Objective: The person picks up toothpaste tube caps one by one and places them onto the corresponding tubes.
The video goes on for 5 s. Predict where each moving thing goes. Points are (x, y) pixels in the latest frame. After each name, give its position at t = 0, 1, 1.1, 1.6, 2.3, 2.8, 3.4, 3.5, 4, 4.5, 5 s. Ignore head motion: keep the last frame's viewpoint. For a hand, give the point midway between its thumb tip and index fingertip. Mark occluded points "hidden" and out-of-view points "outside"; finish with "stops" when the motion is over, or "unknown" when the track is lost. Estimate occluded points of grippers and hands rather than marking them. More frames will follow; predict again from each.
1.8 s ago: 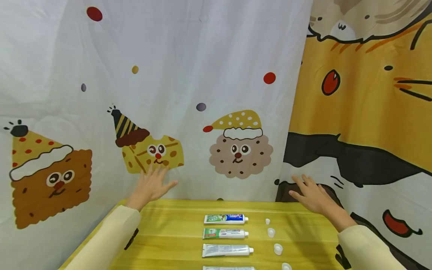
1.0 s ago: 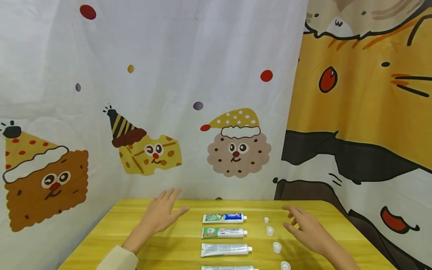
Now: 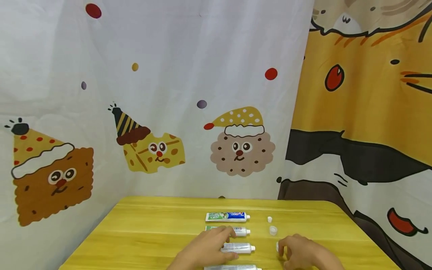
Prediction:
large white toothpaste tube: (232, 268) (234, 267) (234, 267) (235, 266) (235, 257) (234, 251) stops
white toothpaste cap: (286, 264) (282, 261) (281, 258) (277, 253) (270, 234) (266, 230) (260, 236) (260, 236) (259, 239) stops
left hand: (237, 251) outside outside outside (241, 261) (241, 254) stops
right hand: (283, 263) (281, 264) (281, 262) (276, 256) (267, 237) (265, 229) (260, 237) stops

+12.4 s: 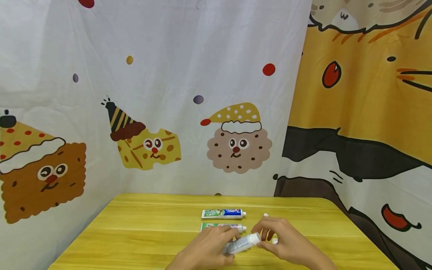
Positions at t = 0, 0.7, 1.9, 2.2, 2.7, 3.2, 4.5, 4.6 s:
large white toothpaste tube: (230, 248) (229, 256) (224, 264) stops
white toothpaste cap: (256, 238) (252, 252) (252, 266) stops
slim white toothpaste tube: hidden (231, 243) (231, 243) (231, 243) (231, 243) (226, 243) (224, 227) (224, 227)
white toothpaste cap: (275, 241) (275, 241) (275, 241) (275, 241) (274, 240) (274, 240) (257, 210) (257, 210)
left hand: (240, 249) (233, 260) (232, 258) (231, 242) (233, 248) (230, 250) (228, 233) (227, 233)
right hand: (255, 243) (260, 236) (263, 230) (263, 227) (270, 241) (274, 245) (254, 212) (253, 212)

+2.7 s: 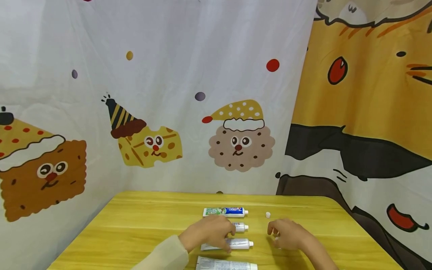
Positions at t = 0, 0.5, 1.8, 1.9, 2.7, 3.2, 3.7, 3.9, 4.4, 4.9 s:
slim white toothpaste tube: (229, 245) (228, 244) (226, 228) (226, 228) (228, 229) stops
white toothpaste cap: (278, 242) (277, 240) (260, 211) (260, 211) (254, 216) (252, 219) stops
left hand: (234, 248) (231, 250) (229, 233) (229, 233) (232, 233) stops
right hand: (272, 241) (276, 245) (257, 212) (255, 211) (254, 216) (253, 220) stops

